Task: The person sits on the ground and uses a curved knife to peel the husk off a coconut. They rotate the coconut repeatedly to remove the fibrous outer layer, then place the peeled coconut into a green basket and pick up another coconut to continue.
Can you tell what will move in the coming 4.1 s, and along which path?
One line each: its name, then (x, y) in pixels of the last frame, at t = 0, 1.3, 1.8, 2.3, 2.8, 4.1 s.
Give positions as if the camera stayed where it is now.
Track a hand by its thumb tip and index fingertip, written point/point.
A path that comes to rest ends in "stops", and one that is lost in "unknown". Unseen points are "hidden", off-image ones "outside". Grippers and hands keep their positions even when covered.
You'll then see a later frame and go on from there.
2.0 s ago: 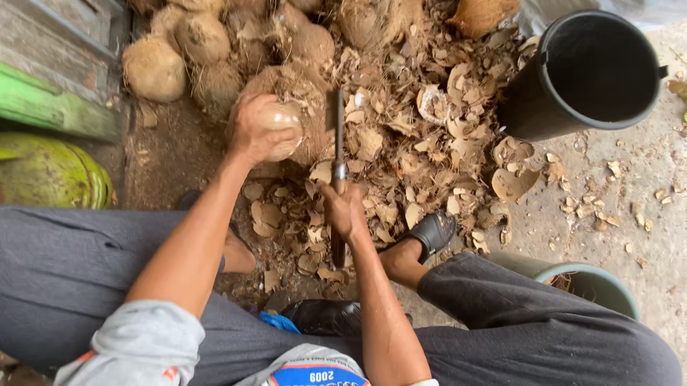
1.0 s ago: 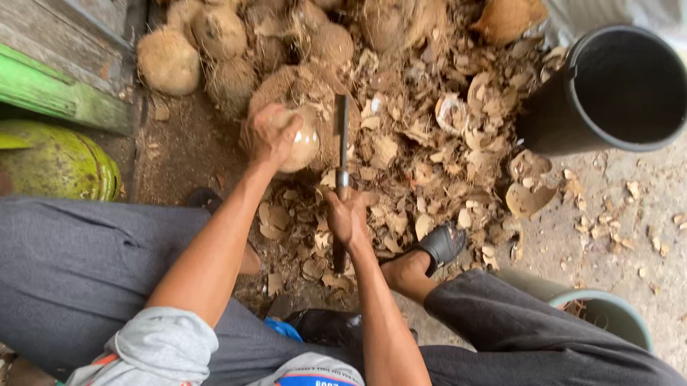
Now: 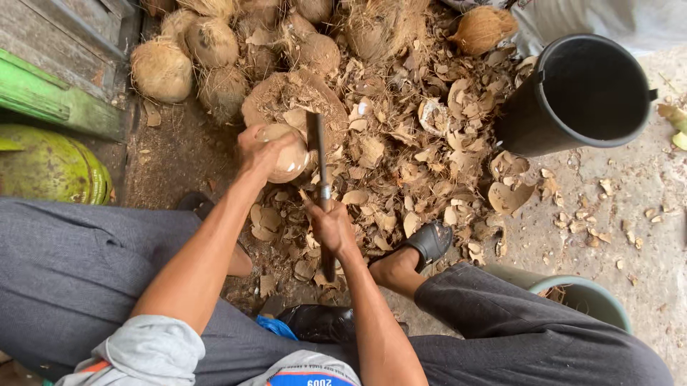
peeled coconut with white spots: (281, 152) (277, 151) (210, 115) outside outside hidden
wooden-handled cleaver knife: (325, 191) (326, 181) (331, 187) (327, 204) (341, 196) (329, 213)
left hand: (295, 135)/(273, 127) (292, 135)/(270, 126) (197, 105)/(177, 87) outside outside (38, 384)/(165, 322)
right hand: (307, 201)/(317, 216) (312, 193)/(314, 201) (319, 207)/(323, 214) (319, 222)/(329, 229) (332, 214)/(341, 221) (315, 227)/(318, 236)

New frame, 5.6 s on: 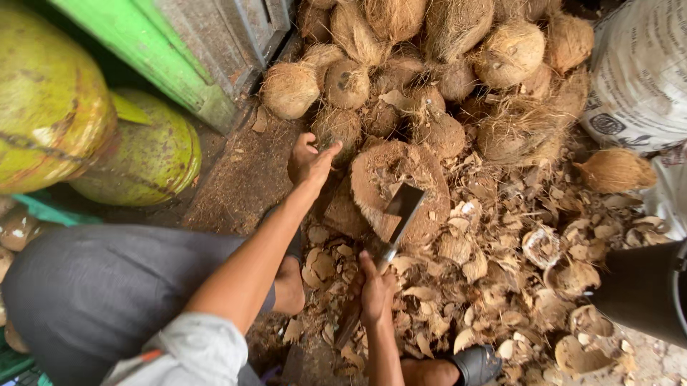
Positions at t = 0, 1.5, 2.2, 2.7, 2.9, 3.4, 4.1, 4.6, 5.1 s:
wooden-handled cleaver knife: (386, 254) (370, 238) (479, 288) (459, 312) (523, 328) (464, 309) (577, 367) (546, 305) (428, 284)
brown fibrous coconut: (347, 84) (335, 77) (376, 177) (388, 175) (387, 178) (383, 175) (386, 179) (386, 207) (388, 209)
left hand: (339, 146)/(313, 140) (339, 59)/(342, 51) (401, 171)/(395, 170) (408, 197)/(408, 161) (405, 200)/(400, 156) (403, 210)/(395, 153) (405, 208)/(390, 162) (418, 233)/(403, 183) (411, 189)/(409, 192)
right hand: (364, 255)/(365, 274) (363, 244)/(357, 256) (465, 307)/(468, 317) (457, 332)/(460, 334) (509, 337)/(512, 348) (459, 330)/(465, 345) (555, 370)/(546, 366) (528, 303)/(515, 312) (415, 289)/(406, 296)

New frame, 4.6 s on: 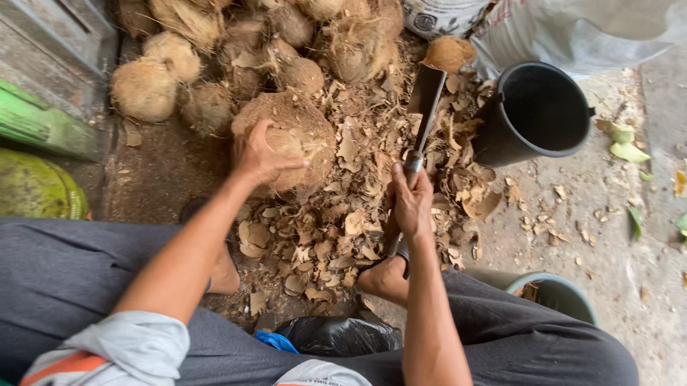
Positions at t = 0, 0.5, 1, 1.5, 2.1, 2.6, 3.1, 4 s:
wooden-handled cleaver knife: (414, 161) (331, 197) (333, 204) (340, 176) (337, 203) stops
brown fibrous coconut: (277, 157) (280, 157) (272, 169) (265, 152) (266, 162) (267, 140) (278, 141) (269, 137)
tuft of coconut husk fibre: hidden hidden hidden (315, 157) (308, 166) (300, 175) (332, 256) hidden
left hand: (304, 160)/(271, 124) (279, 125)/(281, 129) (277, 126)/(281, 131) (256, 131)/(260, 131) (261, 126)/(258, 126) (286, 133)/(275, 122) (297, 149)/(284, 110) (284, 136)/(266, 102)
right hand: (397, 163)/(396, 178) (316, 203)/(314, 214) (310, 200)/(319, 224) (323, 192)/(326, 205) (299, 189)/(297, 136) (292, 184)/(299, 195) (342, 264)/(335, 269) (528, 333)/(549, 317)

